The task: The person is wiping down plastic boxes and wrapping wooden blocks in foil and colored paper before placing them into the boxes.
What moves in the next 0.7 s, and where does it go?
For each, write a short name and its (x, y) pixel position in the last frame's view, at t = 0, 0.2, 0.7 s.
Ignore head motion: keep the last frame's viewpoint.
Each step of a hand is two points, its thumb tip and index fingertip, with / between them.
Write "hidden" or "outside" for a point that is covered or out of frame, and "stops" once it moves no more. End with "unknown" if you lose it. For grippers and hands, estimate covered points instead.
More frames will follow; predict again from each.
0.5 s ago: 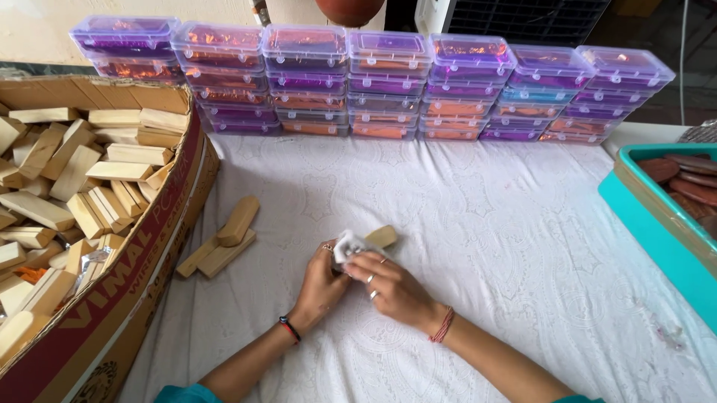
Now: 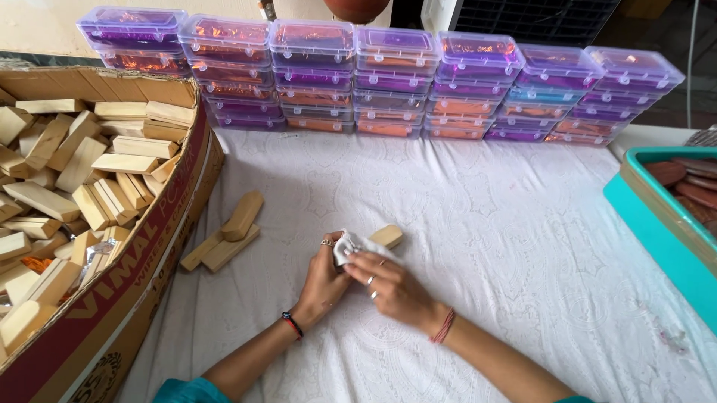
white wiping cloth: (352, 246) (400, 223) (397, 226)
right hand: (376, 279)/(349, 265) (413, 248)/(395, 229) (405, 244)/(396, 223)

